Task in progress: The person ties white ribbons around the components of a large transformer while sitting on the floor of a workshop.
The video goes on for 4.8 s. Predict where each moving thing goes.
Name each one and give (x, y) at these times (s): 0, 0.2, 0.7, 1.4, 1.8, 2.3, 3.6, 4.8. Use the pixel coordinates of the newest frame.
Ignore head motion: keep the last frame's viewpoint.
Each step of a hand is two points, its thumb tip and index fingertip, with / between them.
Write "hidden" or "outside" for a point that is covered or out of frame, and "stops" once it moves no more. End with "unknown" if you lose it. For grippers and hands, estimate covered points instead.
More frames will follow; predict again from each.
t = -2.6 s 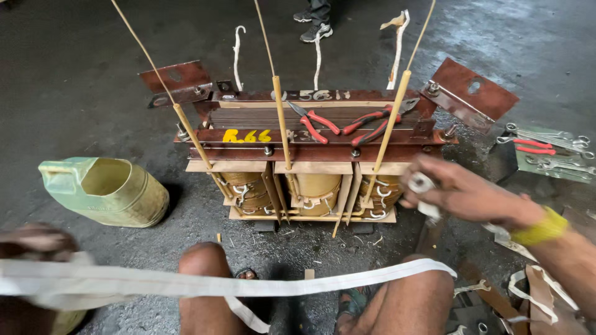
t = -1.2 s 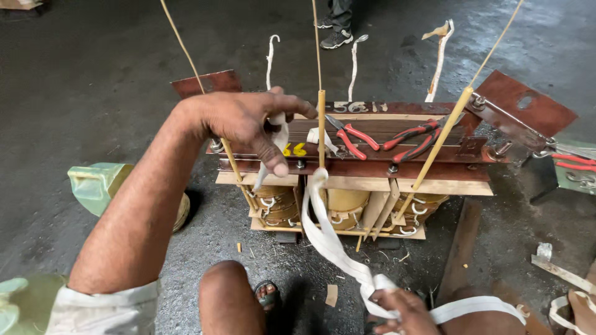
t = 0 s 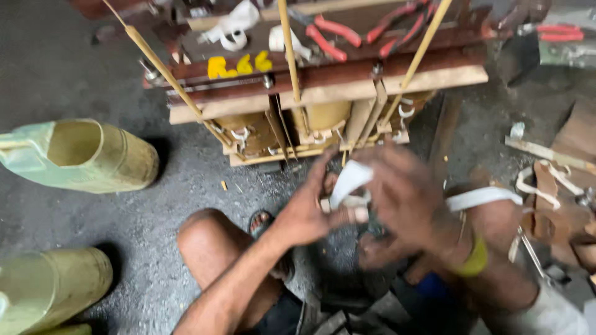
long white ribbon strip: (352, 181) (389, 91) (354, 162) (382, 195) (403, 187) (400, 200) (427, 211) (372, 195)
left hand: (364, 214)/(343, 145) (301, 150)/(305, 149) (138, 165)/(141, 169) (358, 205)/(364, 201) (385, 207)/(392, 206) (369, 195)/(372, 193) (376, 169)/(371, 162) (343, 168)/(352, 170)
right hand: (366, 176)/(366, 160) (460, 80)/(443, 100) (527, 191)/(517, 197) (405, 232)/(399, 238) (391, 208)/(396, 177) (377, 217)/(378, 203) (369, 182)/(365, 174) (374, 182)/(372, 178)

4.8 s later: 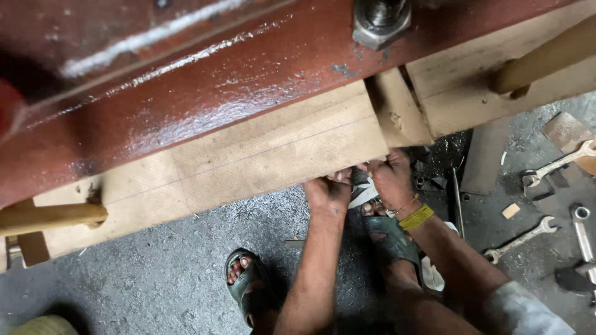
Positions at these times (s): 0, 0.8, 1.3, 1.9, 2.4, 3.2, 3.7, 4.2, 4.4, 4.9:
long white ribbon strip: (365, 194) (418, 191) (407, 203) (368, 152) (359, 168) (392, 232) (388, 238) (374, 233) (385, 229) (412, 273)
left hand: (307, 149)/(324, 151) (353, 164)/(359, 171) (363, 177)/(362, 178) (366, 172)/(366, 162) (344, 164)/(343, 170) (375, 181)/(367, 176) (353, 180)/(339, 161) (355, 178)/(351, 175) (352, 181)/(349, 182) (353, 182)/(349, 186)
right hand: (367, 159)/(362, 151) (372, 155)/(372, 139) (365, 165)/(370, 141) (352, 173)/(352, 163) (363, 189)/(358, 183) (388, 116)/(380, 116) (366, 138)/(364, 140) (350, 164)/(343, 143) (360, 132)/(356, 136) (345, 155)/(344, 153)

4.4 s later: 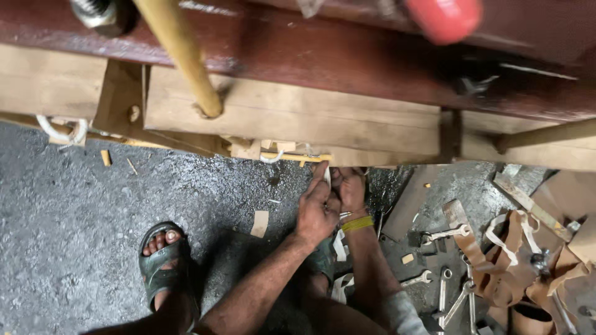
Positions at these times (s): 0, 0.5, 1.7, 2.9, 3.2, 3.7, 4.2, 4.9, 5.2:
long white ribbon strip: (339, 247) (351, 290) (375, 253) (379, 225) (384, 227) (329, 229) (368, 256) (372, 231) (383, 229)
left hand: (330, 196)/(328, 196) (323, 198)/(317, 201) (323, 186)/(323, 189) (324, 184)/(323, 175) (328, 191)/(322, 188) (312, 190)/(313, 196) (309, 178)/(307, 190) (325, 185)/(323, 183) (326, 183)/(326, 186)
right hand: (341, 159)/(336, 161) (330, 172)/(326, 171) (330, 208)/(334, 200) (334, 183)/(335, 176) (349, 178)/(349, 183) (347, 198)/(346, 197) (327, 211)/(329, 199) (332, 200)/(333, 187) (344, 203)/(348, 191)

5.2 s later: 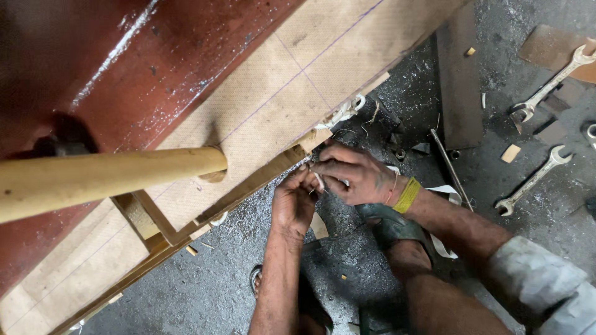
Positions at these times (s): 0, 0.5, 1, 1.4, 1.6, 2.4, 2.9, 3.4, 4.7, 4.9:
long white ribbon strip: (395, 173) (394, 174) (395, 173) (399, 172) (387, 172) (384, 180) (366, 128) hidden (383, 186) (383, 190)
flat metal cutting blade: hidden hidden hidden hidden hidden hidden outside outside (314, 154) (311, 153)
left hand: (304, 168)/(309, 168) (303, 169)/(308, 165) (314, 178)/(316, 172) (296, 185)/(298, 186) (307, 191)/(300, 186) (280, 171)/(279, 167) (271, 127)/(275, 126) unknown
right hand: (327, 178)/(316, 169) (316, 170)/(309, 159) (328, 183)/(315, 166) (341, 166)/(318, 150) (342, 189)/(318, 167) (311, 181)/(301, 172) (504, 247)/(510, 235) outside (325, 166)/(332, 159) (324, 165)/(330, 152)

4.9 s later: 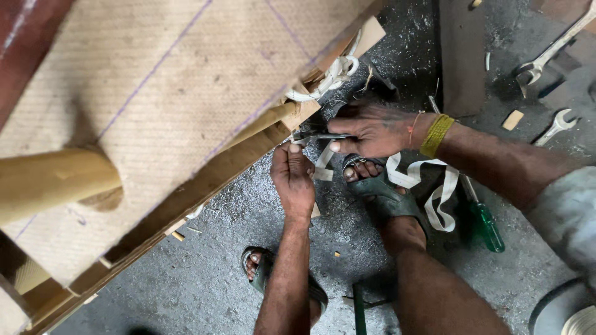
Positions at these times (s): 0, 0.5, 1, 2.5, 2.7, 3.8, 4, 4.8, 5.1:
long white ribbon strip: (402, 177) (405, 183) (406, 183) (409, 154) (406, 162) (400, 184) (401, 190) (395, 182) (394, 186)
flat metal cutting blade: (319, 137) (317, 140) (312, 144) hidden (275, 243) stops
left hand: (294, 146)/(303, 151) (295, 152)/(305, 153) (310, 159)/(315, 161) (308, 153)/(279, 133) (321, 134)/(294, 122) (248, 147)/(254, 153) (223, 150)/(235, 144) (296, 165)/(306, 170) (305, 171)/(305, 171)
right hand: (333, 150)/(336, 135) (334, 153)/(333, 138) (338, 163)/(335, 139) (299, 130)/(281, 109) (309, 127)/(291, 123) (300, 133)/(292, 118) (302, 138)/(296, 119) (306, 149)/(293, 120) (304, 167)/(301, 122)

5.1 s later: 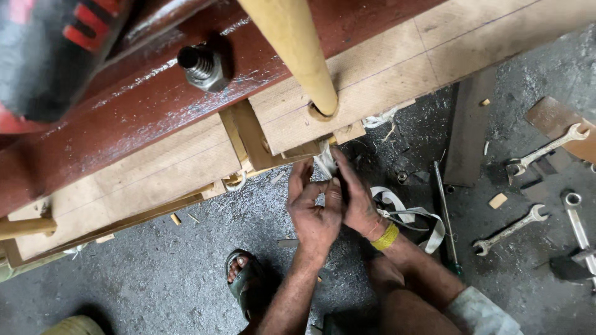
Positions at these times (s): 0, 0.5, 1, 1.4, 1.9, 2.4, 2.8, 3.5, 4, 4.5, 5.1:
long white ribbon strip: (399, 209) (414, 214) (400, 222) (372, 214) (365, 211) (364, 214) (400, 277) (362, 228) (354, 223) (342, 220) (340, 205)
left hand: (335, 185)/(334, 185) (333, 188)/(334, 188) (330, 188)/(330, 199) (327, 195)/(324, 194) (337, 190)/(333, 196) (333, 188)/(333, 196) (338, 188)/(332, 185) (339, 196)/(334, 194) (333, 190)/(330, 183) (320, 182)/(327, 186) (328, 168)/(334, 167)
right hand: (332, 184)/(337, 150) (337, 186)/(335, 147) (342, 212)/(338, 201) (355, 171)/(349, 157) (338, 141)/(334, 143) (334, 151)/(328, 147) (315, 165)/(332, 168) (322, 163)/(339, 173) (313, 155)/(329, 162) (342, 181)/(339, 173) (341, 168)/(332, 158)

